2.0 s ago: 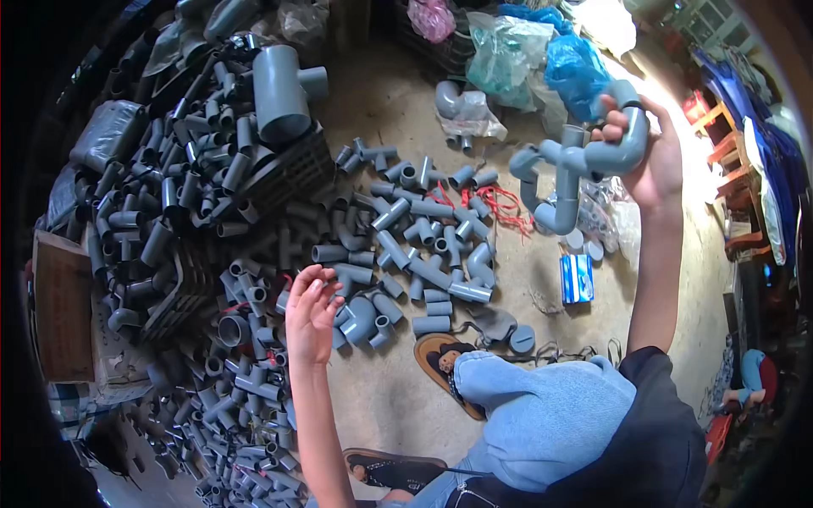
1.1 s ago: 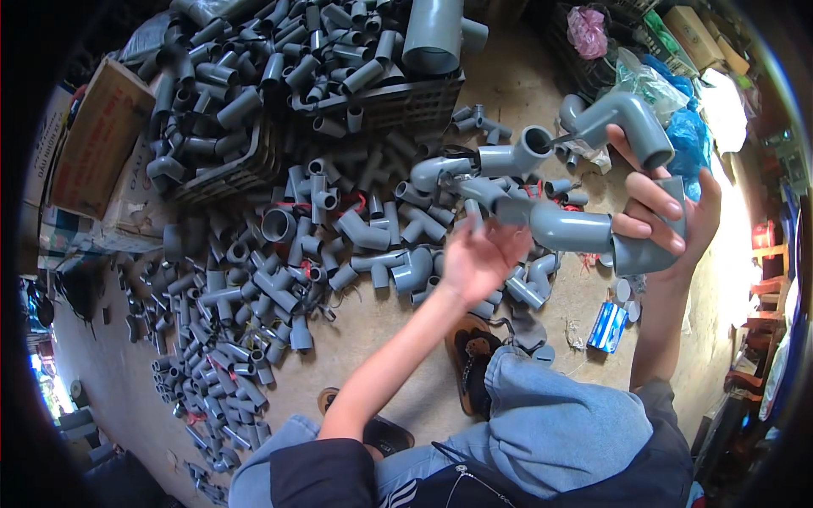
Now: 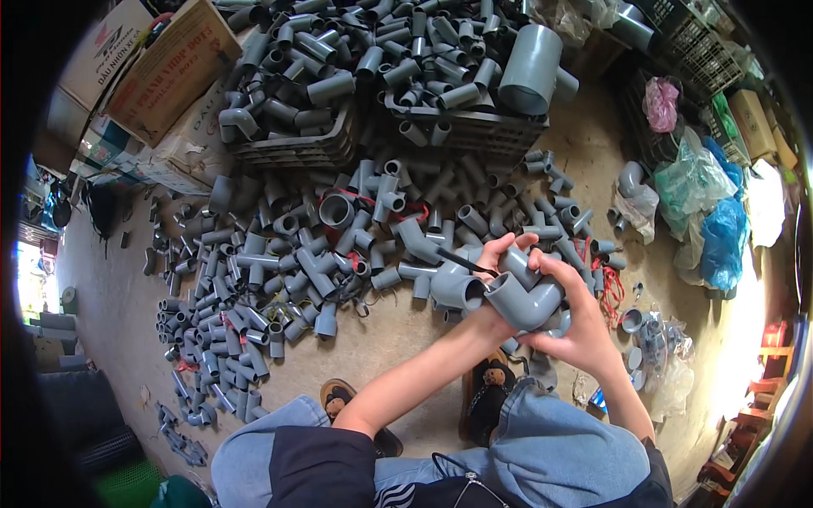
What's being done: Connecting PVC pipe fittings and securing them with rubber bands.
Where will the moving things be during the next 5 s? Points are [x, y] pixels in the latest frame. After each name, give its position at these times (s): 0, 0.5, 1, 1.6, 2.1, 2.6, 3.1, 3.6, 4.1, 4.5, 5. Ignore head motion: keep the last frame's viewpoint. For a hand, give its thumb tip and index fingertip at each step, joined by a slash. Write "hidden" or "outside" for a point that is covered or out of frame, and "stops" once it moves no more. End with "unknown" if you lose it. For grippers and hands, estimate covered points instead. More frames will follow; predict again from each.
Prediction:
bundle of gray PVC elbows on a black band: [511, 290] [508, 289] [521, 307] [534, 314] [588, 296] [693, 307] [697, 294] [667, 279] [654, 276] stops
left hand: [505, 237]/[532, 240] [493, 253]/[491, 257] [519, 278]/[517, 279] [525, 291]/[524, 283] [548, 318]/[542, 299] [503, 293]/[500, 287] [482, 281]/[483, 280] [477, 278]/[479, 276] [473, 278]/[475, 279] [429, 205]/[431, 195] [360, 278]/[365, 272]
right hand: [527, 342]/[549, 258] [577, 289]/[553, 285] [618, 286]/[588, 284] [620, 291]/[596, 272] [679, 271]/[661, 251] [759, 302]/[770, 286] [765, 266]/[763, 261] [699, 257]/[696, 261] [636, 298]/[649, 270] [624, 302]/[624, 289] [599, 298]/[595, 287]

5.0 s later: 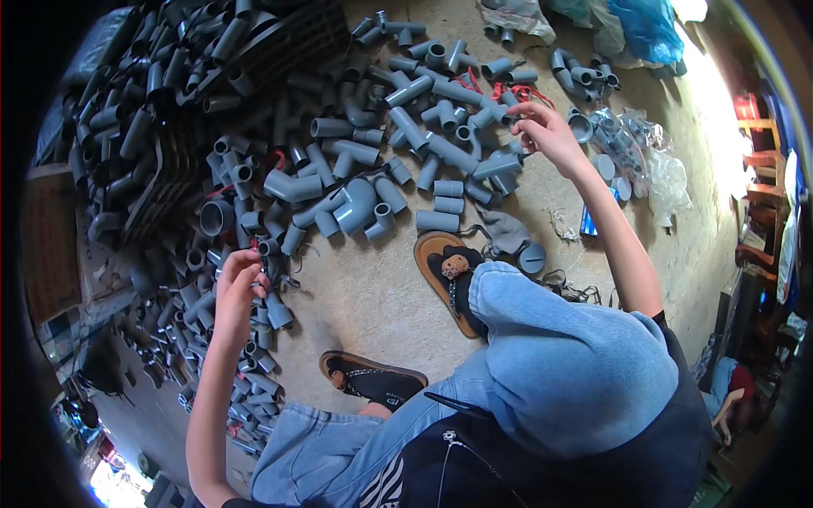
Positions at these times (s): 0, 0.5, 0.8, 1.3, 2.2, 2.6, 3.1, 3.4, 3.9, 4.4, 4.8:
bundle of gray PVC tees on a black band: [451, 146] [461, 147] [456, 145] [432, 132] [432, 132] [432, 132] [432, 132] [441, 127] [464, 107] [511, 80] [484, 64]
loose black rubber strip: [290, 281] [290, 281] [290, 281] [300, 268] [355, 243] [347, 244] [318, 256] [342, 260] stops
left hand: [255, 267]/[258, 256] [277, 276]/[284, 301] [319, 336]/[309, 320] [310, 302]/[309, 292] [349, 248]/[353, 237] [306, 232]/[319, 250] [343, 288]/[336, 261] [335, 291]/[334, 244] [323, 271]/[321, 219] [321, 277]/[322, 226] [345, 259]/[331, 203]
right hand: [520, 124]/[509, 115] [527, 154]/[532, 155] [522, 153]/[530, 153] [392, 176]/[375, 150] [367, 234]/[371, 234] [381, 251]/[386, 247] [448, 155]/[447, 134] [442, 139]/[444, 133] [430, 133]/[434, 148] [549, 43]/[562, 70] [598, 27]/[601, 57]

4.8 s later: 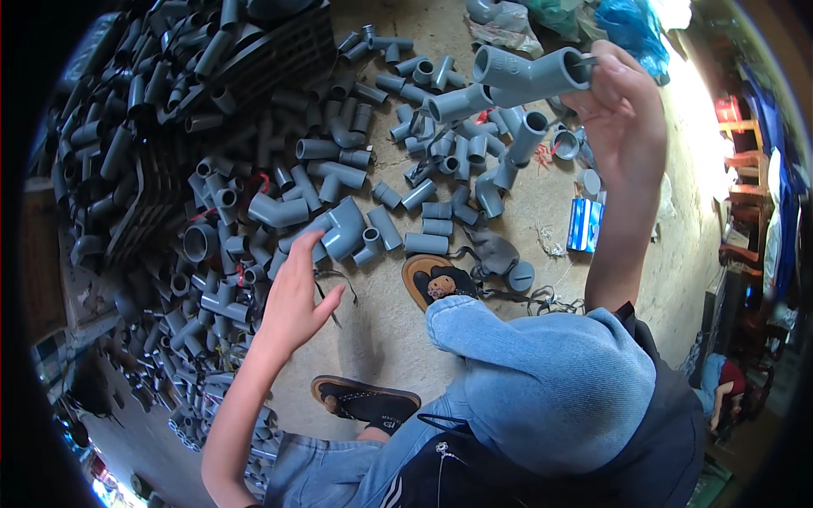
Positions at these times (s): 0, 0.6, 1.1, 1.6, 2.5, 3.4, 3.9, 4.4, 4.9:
bundle of gray PVC tees on a black band: [498, 104] [338, 177] [326, 191] [310, 221] [157, 382] [156, 411] [153, 391] [166, 359] [151, 416]
left hand: [336, 288]/[320, 232] [323, 165]/[343, 150] [288, 170]/[287, 166] [258, 191]/[267, 200] [179, 320]/[170, 258] [225, 296]/[196, 262] [142, 314]/[166, 266] [140, 327]/[153, 255] [153, 344]/[163, 271]
right hand: [605, 59]/[605, 90] [612, 29]/[560, 34] [533, 64]/[489, 82] [438, 175]/[433, 148] [179, 278]/[179, 258] [120, 277]/[181, 288] [70, 252]/[116, 285] [153, 180]/[202, 207] [122, 313]/[113, 296]

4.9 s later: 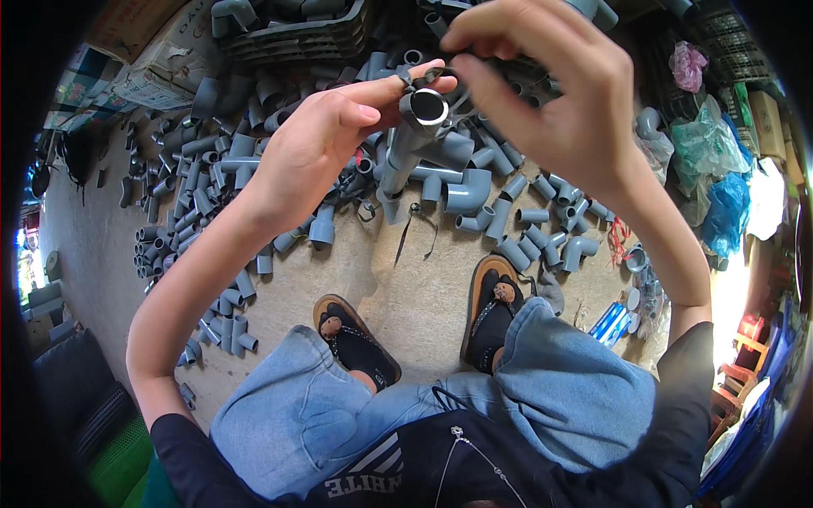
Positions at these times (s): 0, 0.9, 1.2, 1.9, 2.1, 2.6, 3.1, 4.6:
bundle of gray PVC tees on a black band: [414, 133] [376, 147] [364, 143] [354, 151] [375, 162] [375, 163] [363, 168] [380, 181]
left hand: [374, 106]/[440, 78] [393, 129]/[411, 121] [368, 94]/[378, 106] [335, 105]/[349, 121] [343, 111]/[340, 126] [354, 140]/[356, 146] [318, 100]/[389, 113] [378, 132]/[393, 132]
right hand: [469, 53]/[464, 34] [427, 86]/[417, 81] [405, 66]/[408, 71] [372, 95]/[373, 98] [378, 110]/[360, 109] [402, 122]/[361, 122] [409, 139]/[377, 114] [419, 135]/[405, 113]

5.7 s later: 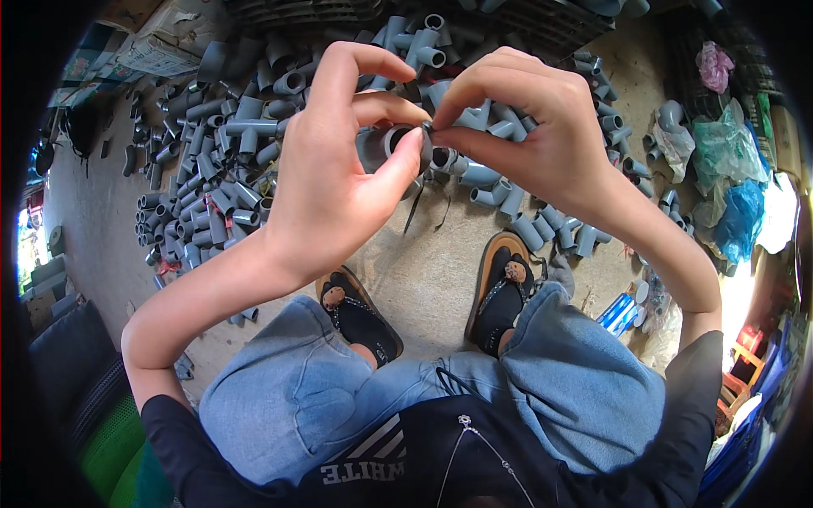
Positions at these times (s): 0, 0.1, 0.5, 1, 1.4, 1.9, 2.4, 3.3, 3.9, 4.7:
bundle of gray PVC tees on a black band: [400, 150] [402, 152] [418, 174] [425, 169] [420, 168] [420, 182] [401, 194] [414, 165] [397, 161] [443, 197]
left hand: [414, 135]/[400, 78] [411, 133]/[397, 78] [407, 140]/[389, 97] [422, 153]/[391, 124] [419, 147]/[387, 124] [418, 156]/[413, 128] [413, 175]/[424, 155] [398, 144]/[408, 138] [403, 118]/[415, 119] [465, 156]/[466, 165]
right hand: [452, 132]/[453, 120] [451, 135]/[451, 119] [456, 144]/[454, 123] [451, 147]/[452, 123] [449, 145]/[447, 128] [443, 170]/[457, 144] [442, 182]/[441, 151] [463, 142]/[449, 130] [424, 119]/[427, 108] [480, 161]/[477, 145]

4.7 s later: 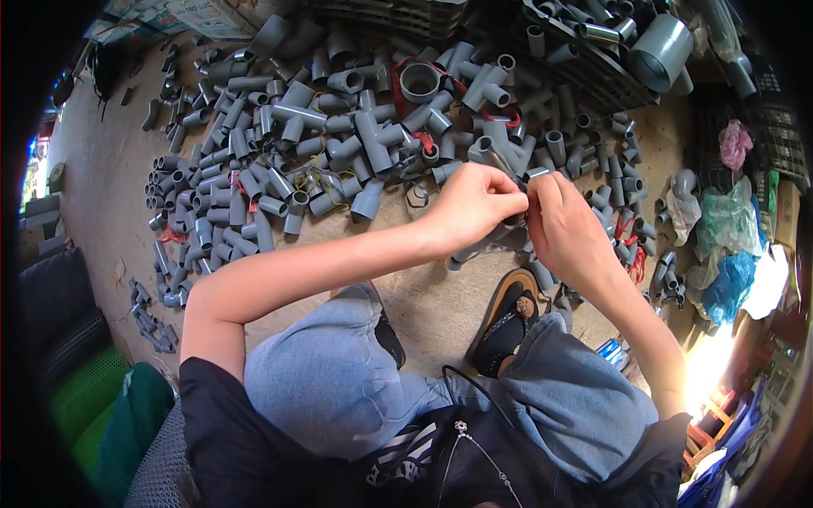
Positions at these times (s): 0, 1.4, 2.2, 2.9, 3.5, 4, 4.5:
bundle of gray PVC tees on a black band: [495, 235] [480, 230] [527, 215] [536, 224] [550, 229] [551, 230] [562, 231]
left hand: [523, 203]/[519, 209] [518, 180]/[519, 188] [513, 249]/[494, 201] [531, 224]/[520, 205] [526, 190]/[527, 197] [478, 212]/[494, 180] [543, 222]/[570, 187]
right hand: [535, 211]/[537, 198] [528, 187]/[529, 185] [567, 183]/[562, 188] [564, 177]/[542, 171] [566, 181]/[551, 187] [571, 183]/[561, 191] [571, 182]/[550, 179]

